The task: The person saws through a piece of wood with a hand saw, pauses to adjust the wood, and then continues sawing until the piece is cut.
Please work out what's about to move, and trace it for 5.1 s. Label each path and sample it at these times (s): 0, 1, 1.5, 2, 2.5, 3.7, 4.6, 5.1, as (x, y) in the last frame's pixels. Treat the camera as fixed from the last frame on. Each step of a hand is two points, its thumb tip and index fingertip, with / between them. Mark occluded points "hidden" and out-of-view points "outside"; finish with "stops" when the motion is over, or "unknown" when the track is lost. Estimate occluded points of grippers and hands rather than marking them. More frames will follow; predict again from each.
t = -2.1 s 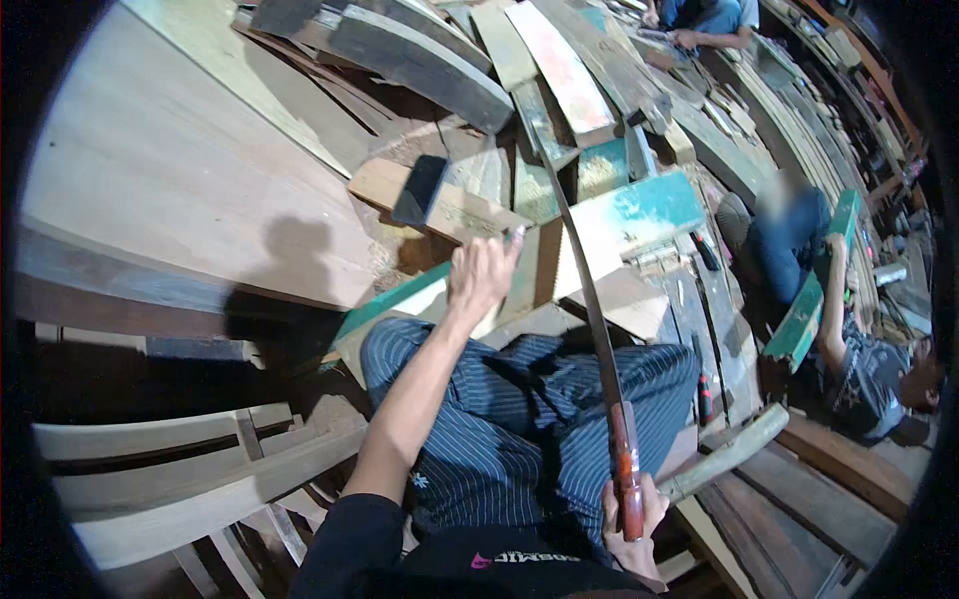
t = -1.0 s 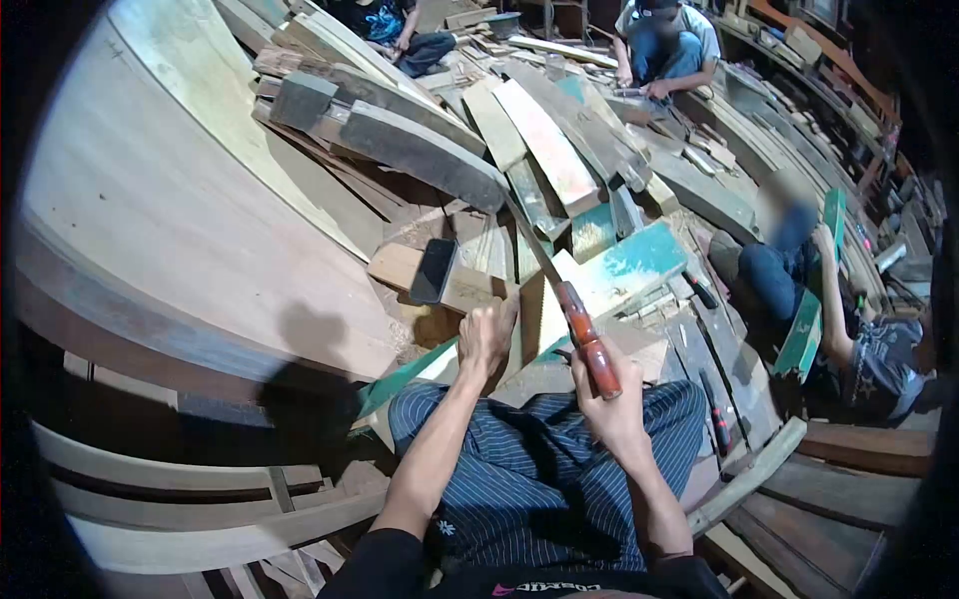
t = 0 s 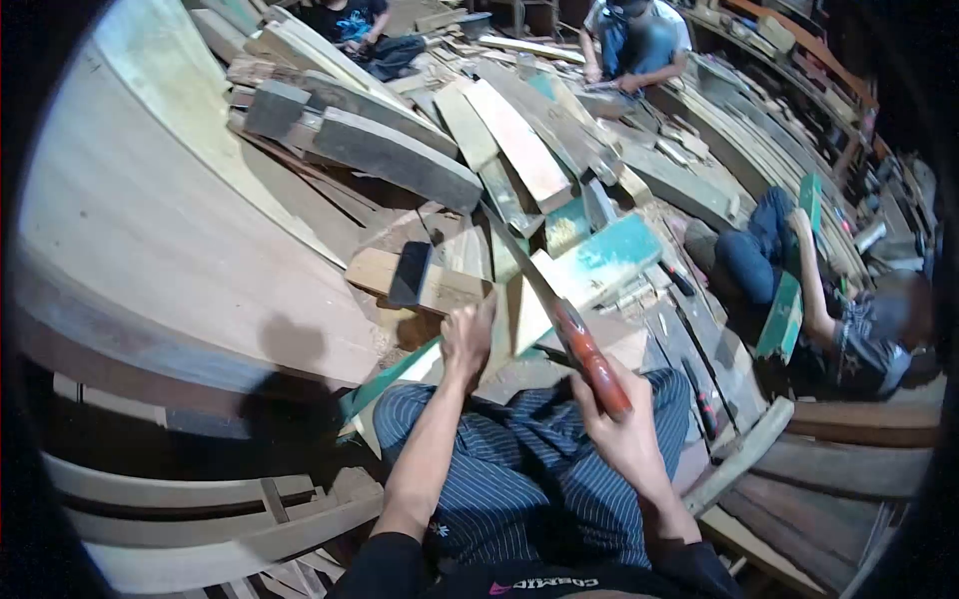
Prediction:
hand saw with red-brown handle: (545, 294) (555, 327) (552, 320) (558, 324) (543, 292) (573, 366) (527, 292) (551, 333)
left hand: (493, 299)/(480, 316) (500, 309)/(485, 318) (508, 316)/(492, 330) (490, 299)/(477, 320) (500, 290)/(496, 318) (490, 290)/(493, 319) (488, 313)/(485, 292) (492, 297)/(487, 312)
right hand: (578, 381)/(585, 369) (582, 425)/(594, 424) (580, 426)/(597, 418) (596, 444)/(615, 423) (583, 373)/(595, 365) (604, 488)/(623, 476) (556, 377)/(568, 366) (606, 474)/(619, 459)

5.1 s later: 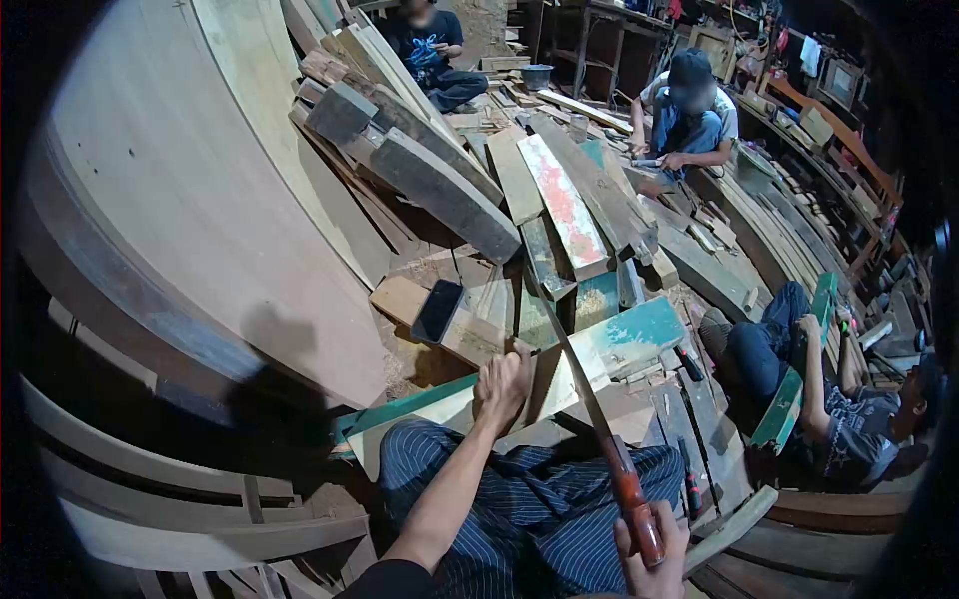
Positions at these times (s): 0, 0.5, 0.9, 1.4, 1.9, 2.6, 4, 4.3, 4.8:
hand saw with red-brown handle: (587, 401) (568, 340) (586, 398) (564, 344) (606, 435) (583, 365) (609, 397) (613, 389) (567, 346)
right hand: (616, 533)/(628, 522) (580, 432)/(595, 428) (604, 525)/(623, 519) (575, 429)/(590, 427) (597, 527)/(620, 508) (576, 434)/(594, 422) (597, 506)/(618, 484) (606, 504)/(627, 468) (581, 427)/(599, 415)

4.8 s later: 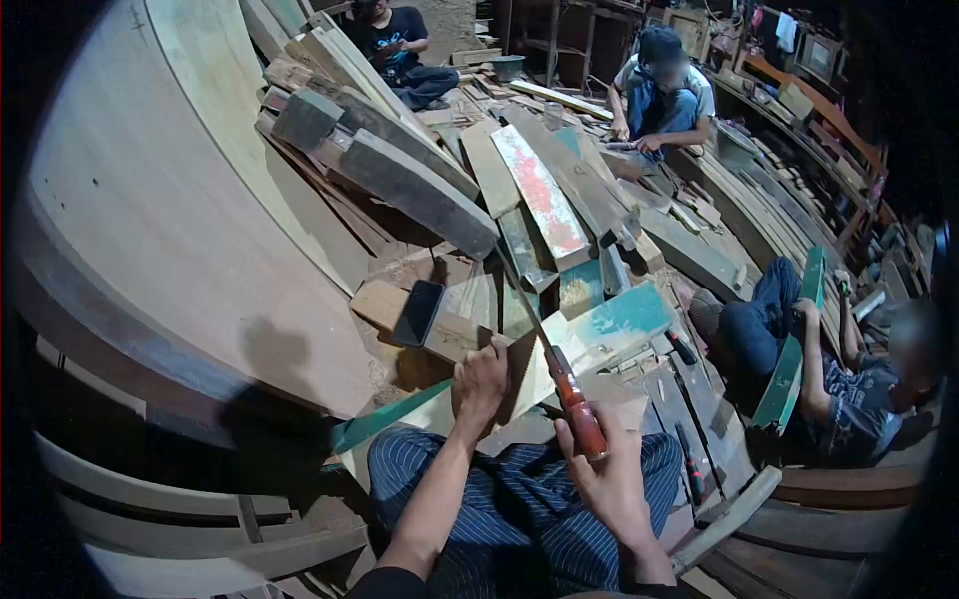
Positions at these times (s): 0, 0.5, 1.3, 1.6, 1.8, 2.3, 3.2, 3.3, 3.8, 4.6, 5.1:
hand saw with red-brown handle: (544, 344) (572, 391) (595, 410) (571, 354) (560, 336) (561, 343) (546, 331) (553, 332) (563, 327) (558, 317) (576, 352)
pale wooden board: (447, 407) (453, 410) (455, 410) (462, 412) (459, 411) (458, 409) (436, 419) (446, 411) (475, 391) (456, 388) (429, 408)
left hand: (499, 344)/(490, 364) (506, 349)/(496, 368) (508, 355)/(498, 345) (506, 384)/(509, 360) (512, 380)/(512, 362) (501, 379)/(500, 356) (376, 373)/(371, 367) (393, 385)/(387, 377) (483, 403)/(475, 365) (488, 402)/(466, 359) (486, 390)/(475, 368)
right hand: (566, 429)/(584, 415) (600, 500)/(614, 484) (630, 513)/(638, 507) (574, 437)/(590, 430) (566, 426)/(581, 420) (583, 439)/(593, 436) (557, 395)/(561, 397) (556, 399)/(561, 392) (575, 389)/(574, 391) (594, 367)/(593, 375) (600, 433)/(612, 434)

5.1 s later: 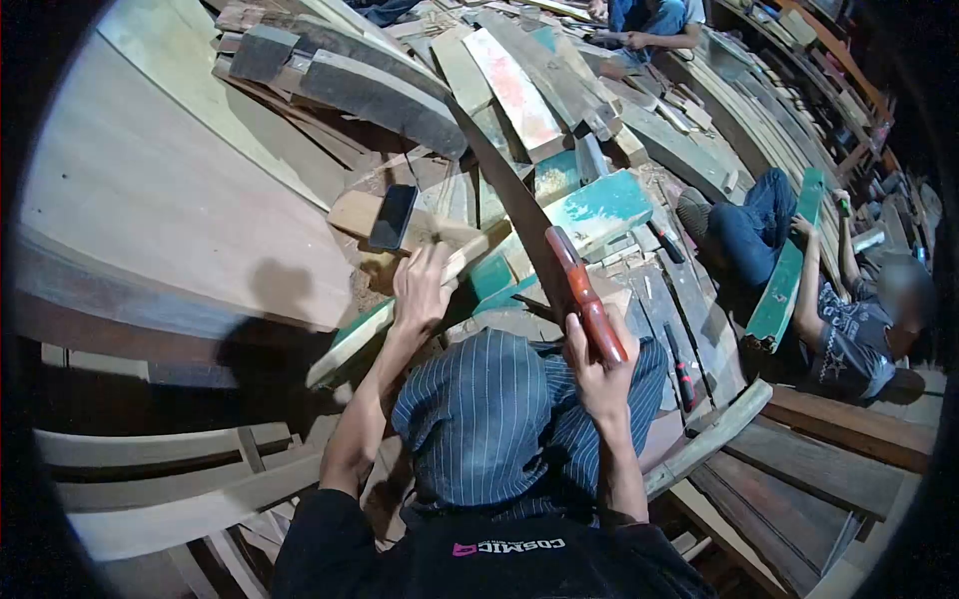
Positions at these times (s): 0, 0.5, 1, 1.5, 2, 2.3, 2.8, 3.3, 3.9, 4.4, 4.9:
hand saw with red-brown handle: (535, 232) (544, 232) (564, 248) (551, 276) (559, 272) (575, 276) (642, 276) (553, 252) (594, 328) (586, 300) (588, 298)
pale wooden board: (399, 305) (413, 292) (424, 285) (414, 302) (416, 293) (418, 302) (430, 299) (405, 321) (408, 318) (409, 324) (416, 305)
left hand: (455, 282)/(442, 260) (460, 280)/(461, 247) (470, 276)/(467, 240) (477, 281)/(468, 259) (474, 272)/(468, 247) (471, 288)/(471, 250) (466, 294)/(474, 255) (471, 296)/(471, 280) (468, 284)/(468, 274) (473, 282)/(463, 266) (476, 275)/(470, 257)
right hand: (566, 319)/(580, 322) (576, 341)/(594, 342) (577, 370)/(597, 369) (575, 391)/(595, 386) (581, 387)/(600, 386) (605, 384)/(627, 382) (656, 367)/(662, 355) (567, 330)/(583, 308) (660, 439)/(669, 435) (674, 427)/(700, 401) (643, 419)/(660, 417)

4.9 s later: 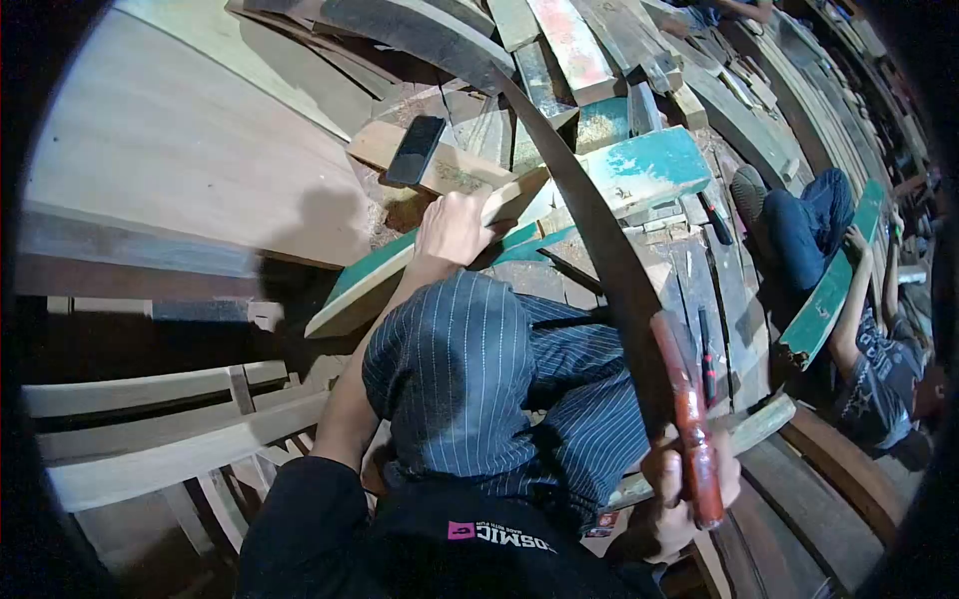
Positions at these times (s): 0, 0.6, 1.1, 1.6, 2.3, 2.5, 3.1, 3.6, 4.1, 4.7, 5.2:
hand saw with red-brown handle: (620, 277) (622, 250) (555, 204) (593, 257) (593, 262) (582, 251) (584, 255) (593, 291) (557, 204) (566, 250) (618, 314)
pale wooden board: (420, 252) (418, 258) (422, 260) (428, 258) (427, 259) (428, 255) (427, 256) (428, 261) (429, 269) (431, 269) (427, 259)
left hand: (493, 223)/(489, 202) (498, 224)/(488, 194) (488, 232)/(493, 209) (495, 231)/(493, 216) (490, 232)/(492, 209) (488, 233)/(495, 206) (486, 231)/(495, 203) (492, 236)/(495, 211) (496, 235)/(495, 219) (502, 234)/(502, 219) (493, 232)/(499, 205)
right hand: (656, 449)/(677, 445) (660, 378)/(687, 364) (606, 303)/(622, 283) (625, 398)/(653, 398) (611, 412)/(640, 409) (611, 388)/(634, 393) (609, 385)/(635, 393) (605, 446)/(632, 448) (581, 295)/(600, 293) (578, 364)/(599, 350) (639, 515)/(678, 490)

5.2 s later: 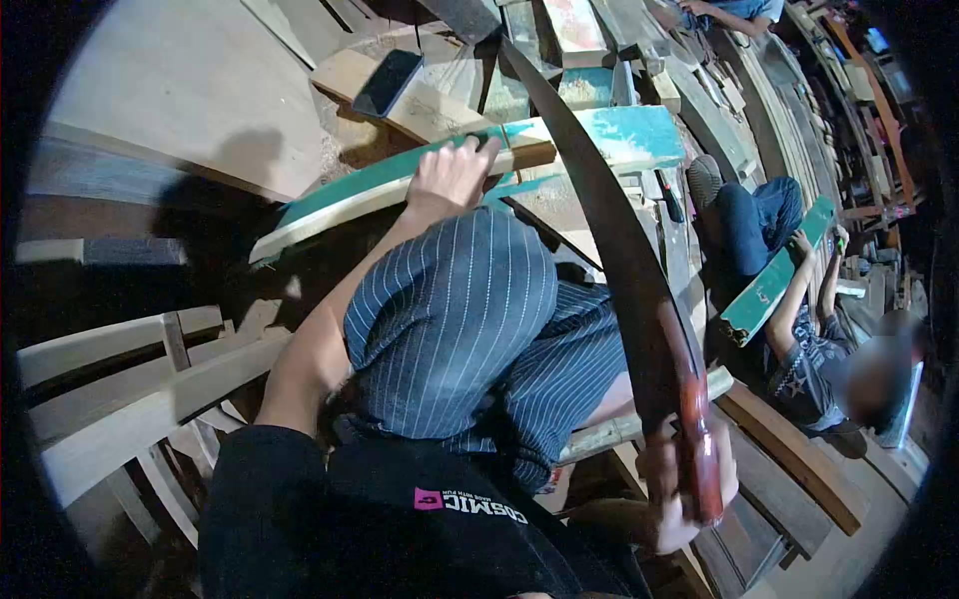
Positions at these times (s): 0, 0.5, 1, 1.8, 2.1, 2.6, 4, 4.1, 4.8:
hand saw with red-brown handle: (626, 262) (556, 98) (630, 251) (608, 158) (618, 165) (663, 178) (627, 162) stops
pale wooden board: (402, 192) (400, 192) (402, 197) (400, 196) (399, 199) (406, 191) (414, 183) (418, 185) (424, 181)
left hand: (477, 171)/(487, 145) (479, 168)/(483, 149) (477, 173)/(487, 151) (488, 183)/(482, 146) (501, 185)/(487, 156) (504, 183)/(488, 151) stops
right hand: (653, 454)/(678, 432) (564, 168)/(582, 158) (663, 422)/(685, 405) (705, 228)/(685, 213) (713, 227)/(704, 232) (748, 253)/(736, 239) unknown

